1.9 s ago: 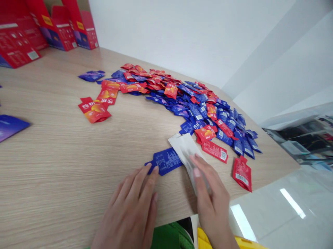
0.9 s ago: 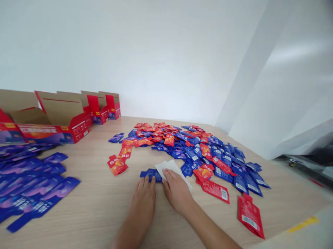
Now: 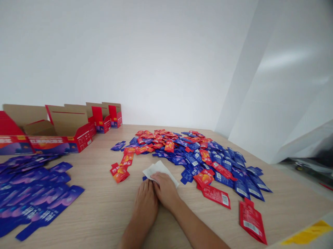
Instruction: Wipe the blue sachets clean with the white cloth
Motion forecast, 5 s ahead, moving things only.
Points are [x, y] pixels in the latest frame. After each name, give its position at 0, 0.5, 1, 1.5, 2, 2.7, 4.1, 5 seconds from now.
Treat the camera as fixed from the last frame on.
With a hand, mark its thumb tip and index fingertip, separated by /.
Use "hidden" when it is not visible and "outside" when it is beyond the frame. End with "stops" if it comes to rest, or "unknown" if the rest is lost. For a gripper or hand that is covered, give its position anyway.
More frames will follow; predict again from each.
white cloth: [160, 172] [159, 172] [151, 173] [158, 169] [170, 170] [162, 170] [169, 169] [167, 170]
blue sachet: [148, 178] [148, 179] [160, 175] [154, 176] [158, 177] [152, 178] [156, 177] [156, 179]
right hand: [155, 181]/[148, 178] [152, 181]/[152, 175] [151, 181]/[149, 175] [155, 177]/[151, 172] [160, 175]/[160, 169] [153, 181]/[153, 174] [157, 177]/[159, 170] [156, 178]/[158, 172]

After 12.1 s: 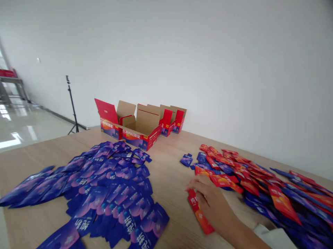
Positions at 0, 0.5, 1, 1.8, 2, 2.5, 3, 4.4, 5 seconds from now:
white cloth: [276, 239] [276, 239] [276, 239] outside [275, 244] outside [282, 248] [252, 236] [262, 239]

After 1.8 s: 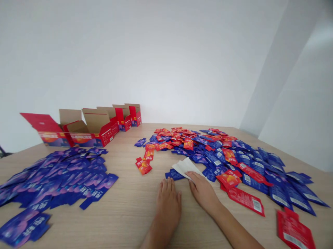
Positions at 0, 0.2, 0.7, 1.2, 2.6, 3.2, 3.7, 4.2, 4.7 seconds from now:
white cloth: [189, 169] [185, 166] [193, 167] [191, 167] [176, 168] [181, 168] [181, 168] [187, 166] [191, 166]
left hand: [178, 192]/[175, 180] [180, 193]/[176, 182] [183, 194]/[179, 183] [185, 196]/[181, 183] [177, 193]/[179, 183] stops
right hand: [192, 180]/[184, 173] [189, 176]/[181, 169] [194, 177]/[184, 168] [187, 177]/[183, 169] [179, 179]/[173, 173] [181, 178]/[174, 172] [182, 178]/[174, 171] [185, 175]/[178, 169] [184, 175]/[182, 168]

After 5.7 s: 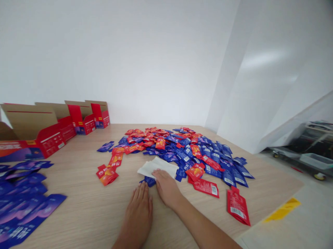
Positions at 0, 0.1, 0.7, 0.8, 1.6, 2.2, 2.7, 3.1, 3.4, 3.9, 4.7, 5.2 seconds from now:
white cloth: [158, 167] [166, 167] [162, 168] [163, 168] [150, 173] [152, 171] [160, 169] [167, 168] [174, 168] [173, 169] [158, 173] [161, 172]
left hand: [148, 199]/[149, 185] [148, 200]/[150, 183] [148, 199]/[150, 184] [148, 199]/[149, 185] [155, 199]/[152, 187] stops
right hand: [157, 180]/[150, 174] [164, 176]/[158, 169] [160, 179]/[153, 173] [159, 179]/[152, 173] [151, 184]/[143, 179] [151, 183]/[145, 179] [153, 182]/[150, 176] [161, 176]/[156, 169] [165, 172]/[163, 165] [161, 177]/[159, 170] [160, 185]/[149, 177] [160, 186]/[149, 179]

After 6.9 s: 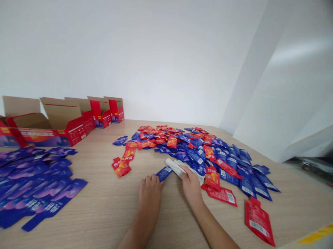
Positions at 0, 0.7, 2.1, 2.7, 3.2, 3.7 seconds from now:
white cloth: [184, 170] [179, 172] [175, 172] [176, 178] stops
blue sachet: [163, 174] hidden [80, 159] stops
right hand: [183, 172]/[176, 166] [180, 173]/[175, 169] [174, 181]/[166, 175] [194, 173]/[199, 172] [192, 170]/[196, 166] [191, 172]/[194, 167]

